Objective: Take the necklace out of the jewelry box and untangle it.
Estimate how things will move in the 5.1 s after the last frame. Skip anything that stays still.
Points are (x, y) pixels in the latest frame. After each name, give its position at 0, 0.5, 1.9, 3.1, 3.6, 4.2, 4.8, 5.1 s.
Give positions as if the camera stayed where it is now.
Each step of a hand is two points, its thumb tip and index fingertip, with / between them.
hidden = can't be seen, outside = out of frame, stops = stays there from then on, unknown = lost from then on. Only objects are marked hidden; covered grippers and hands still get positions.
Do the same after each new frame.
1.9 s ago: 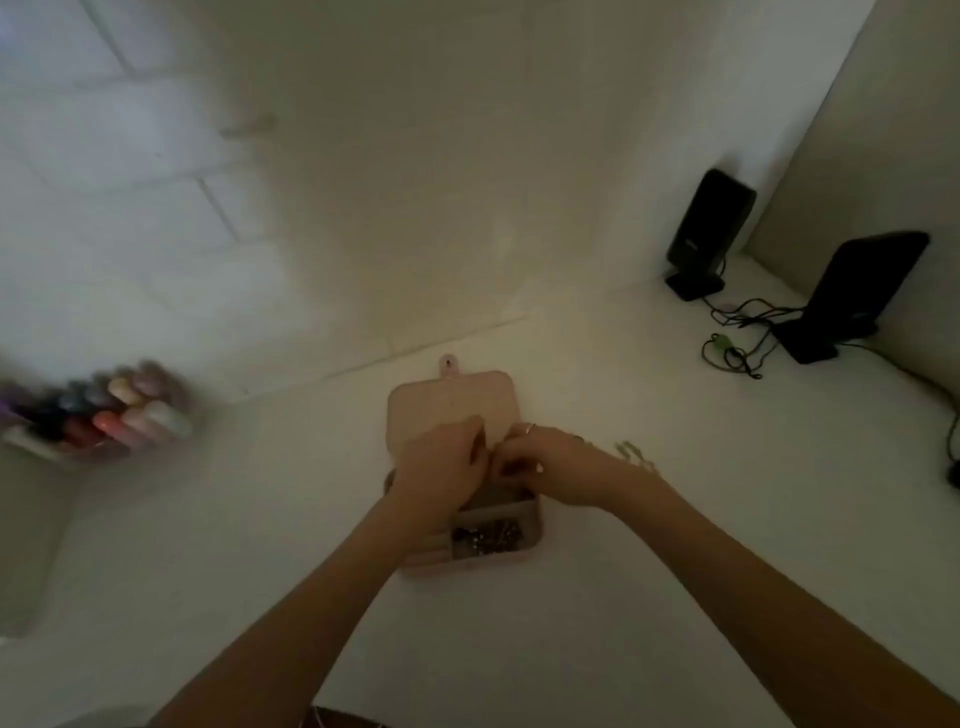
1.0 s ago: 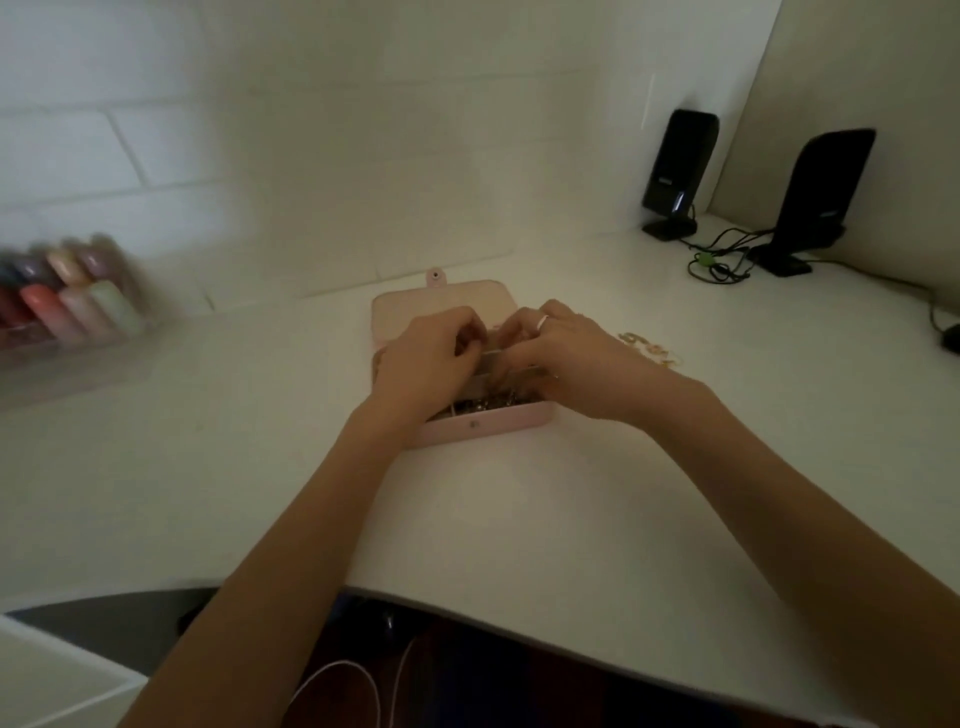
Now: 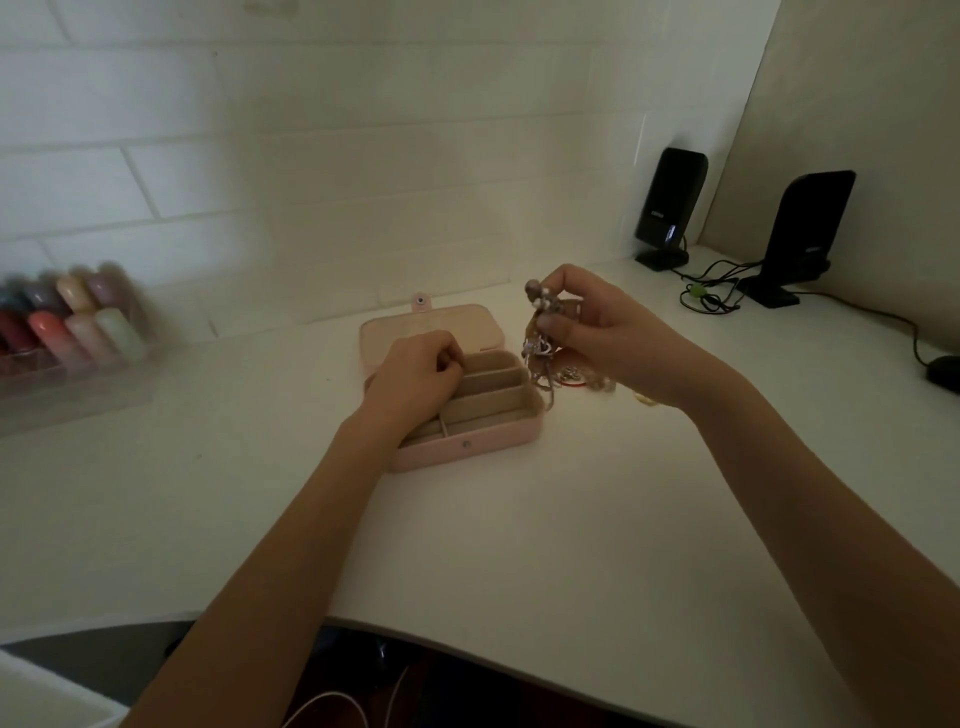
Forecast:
pink jewelry box: (450, 387) (417, 368) (399, 369) stops
tangled bunch of necklaces: (540, 339) (556, 394) (559, 413) (574, 422) (552, 435) (551, 439) stops
left hand: (450, 365)/(465, 367) (413, 350)/(428, 353) (549, 384)/(549, 383) (571, 391)/(543, 396) (554, 360)/(517, 389) (556, 365)/(579, 371) (548, 390)/(587, 359) (571, 399)/(578, 387)
right hand: (538, 320)/(541, 312) (551, 375)/(552, 363) (557, 383)/(556, 379) (589, 364)/(575, 381) (596, 362)/(577, 373) (578, 368)/(568, 396) (598, 372)/(588, 387) (597, 359)/(606, 380)

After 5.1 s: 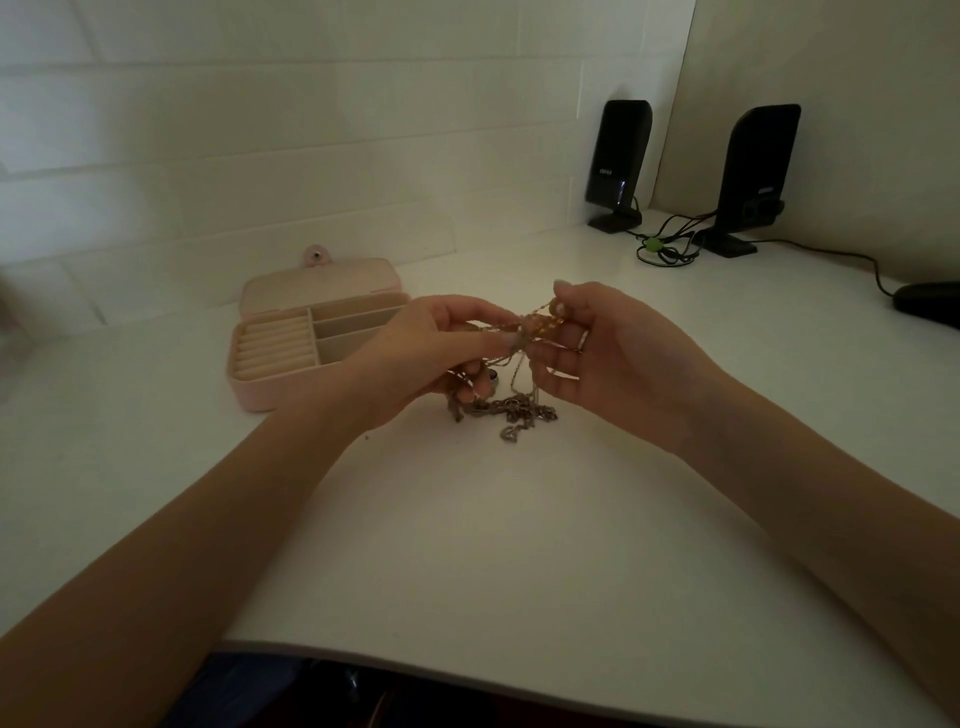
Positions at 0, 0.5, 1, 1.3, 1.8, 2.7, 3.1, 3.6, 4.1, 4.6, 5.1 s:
tangled bunch of necklaces: (506, 396) (504, 402) (503, 405) (484, 398) stops
gold chain necklace: hidden (512, 300) (523, 332) (522, 323) (481, 312) (572, 281) (568, 269) (588, 292) (604, 351) (588, 292) (596, 303)
left hand: (522, 343)/(529, 330) (471, 284)/(481, 318) (495, 346)/(495, 355) (513, 329)/(529, 328) (469, 262)/(478, 289) (523, 316)/(530, 347) (473, 290)/(487, 325) (473, 285)/(481, 324) (559, 347)/(551, 313) (510, 313)/(497, 347) (493, 322)/(502, 340)
right hand: (547, 291)/(559, 313) (550, 296)/(566, 297) (542, 293)/(545, 286) (536, 303)/(536, 287) (512, 324)/(507, 358) (645, 234)/(613, 254) (644, 247)/(614, 270) (621, 256)/(594, 277) (557, 262)/(528, 280) (678, 239)/(658, 235) (669, 266)/(660, 267)

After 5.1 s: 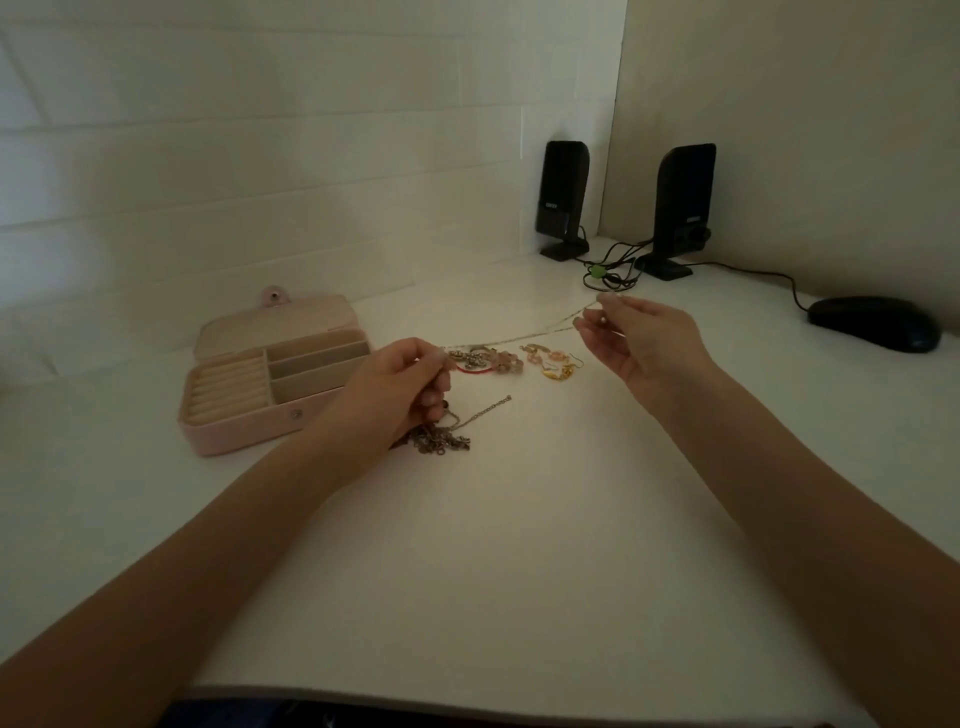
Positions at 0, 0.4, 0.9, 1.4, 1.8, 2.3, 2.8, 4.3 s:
tangled bunch of necklaces: (435, 435) (435, 435) (435, 435) (435, 435) (435, 435) (415, 422) (409, 421) (414, 435)
gold chain necklace: (528, 335) (655, 352) (683, 362) (700, 366) (663, 376) stops
left hand: (439, 355)/(448, 372) (581, 379)/(579, 379) (575, 404)/(590, 402) (617, 421)/(616, 417) (481, 372)/(505, 368) (407, 412)/(408, 412) (409, 348)/(415, 369) (413, 380)/(422, 348)
right hand: (598, 296)/(592, 296) (699, 303)/(710, 305) (716, 337)/(707, 332) (713, 334)/(700, 327) (667, 314)/(659, 305) (413, 416)/(422, 403) (417, 374)/(414, 359) (496, 305)/(487, 318)

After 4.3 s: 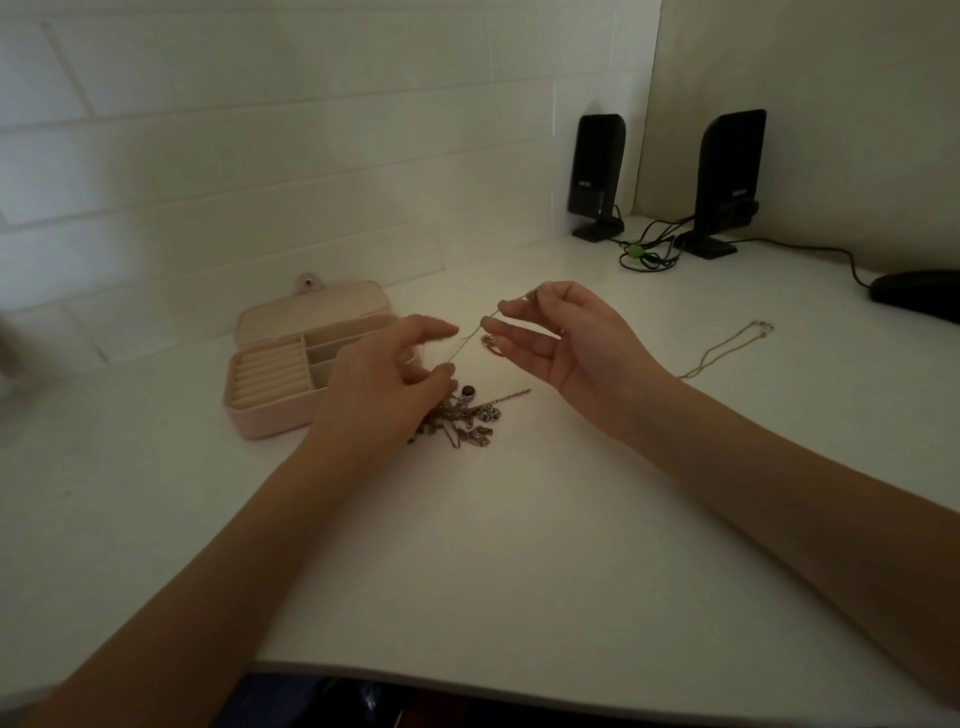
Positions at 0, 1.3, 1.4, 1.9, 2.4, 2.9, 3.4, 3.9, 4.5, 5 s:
tangled bunch of necklaces: (456, 419) (436, 421) stops
thin silver necklace with small pendant: (480, 329) (531, 333) (525, 358) (537, 286) (574, 265) (560, 335) (672, 278) (772, 370) (777, 376) (751, 368)
left hand: (452, 364)/(462, 330) (399, 328)/(397, 348) (414, 351)/(416, 348) (491, 337)/(520, 364) (418, 317)/(434, 355) (569, 324)/(546, 289) (577, 333)/(608, 327) (697, 387)/(704, 384) (706, 407)/(692, 413) (648, 359)/(628, 374)
right hand: (536, 285)/(528, 298) (567, 260)/(563, 264) (548, 261)/(544, 269) (578, 234)/(572, 242) (614, 226)/(605, 234) (540, 243)/(536, 257) (727, 226)/(712, 232) (800, 316)/(799, 323) (788, 316)/(789, 314) (783, 300)/(784, 295)

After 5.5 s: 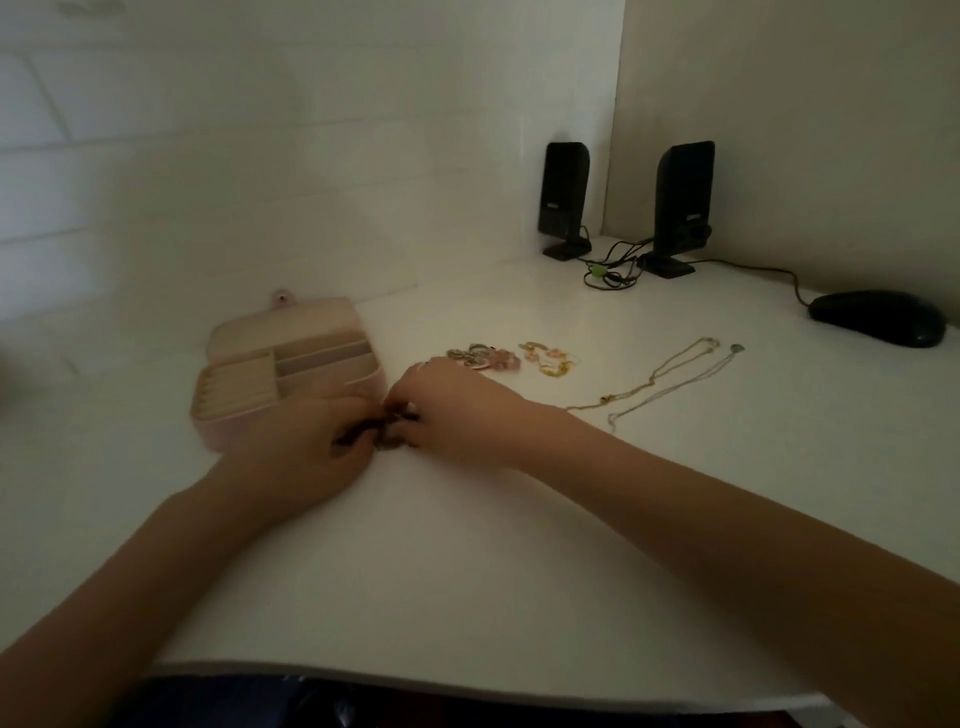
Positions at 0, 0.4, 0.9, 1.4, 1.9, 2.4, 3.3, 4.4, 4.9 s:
silver necklace with large oval pendant: hidden hidden hidden (403, 374) (488, 326) (453, 309) (455, 347) (433, 369) (437, 348)
left hand: (376, 430)/(394, 431) (366, 413)/(360, 418) (352, 399)/(348, 404) (350, 430)/(335, 442) (347, 439)/(322, 455) (450, 352)/(471, 377) (371, 289)/(411, 291) (366, 324)/(379, 352) (461, 339)/(459, 316)
right hand: (385, 426)/(391, 416) (403, 388)/(394, 395) (400, 408)/(390, 408) (445, 321)/(427, 325) (549, 261)/(531, 259) (496, 241)/(482, 240) (494, 283)/(479, 283) (450, 304)/(440, 310) (464, 273)/(447, 276)

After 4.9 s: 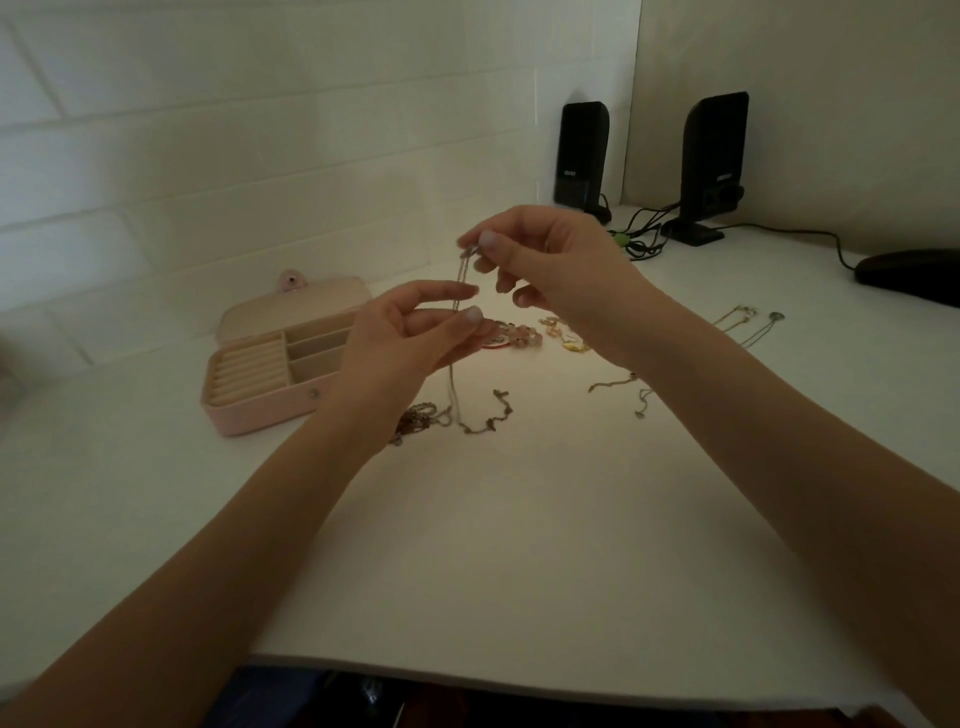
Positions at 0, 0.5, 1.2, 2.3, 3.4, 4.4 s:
tangled bunch of necklaces: (417, 420) (417, 420) (417, 420) (417, 420) (417, 420) (355, 417)
silver necklace with large oval pendant: (456, 323) (493, 282) (695, 306) (751, 384) (755, 367) (755, 367)
left hand: (481, 312)/(478, 288) (475, 313)/(500, 331) (593, 349)/(622, 364) (694, 410)/(678, 404) (360, 431)/(374, 394) (327, 355)/(331, 365)
right hand: (482, 241)/(464, 245) (552, 215)/(529, 220) (816, 236)/(790, 238) (827, 308)/(834, 304) (490, 385)/(469, 346) (450, 317)/(446, 340)

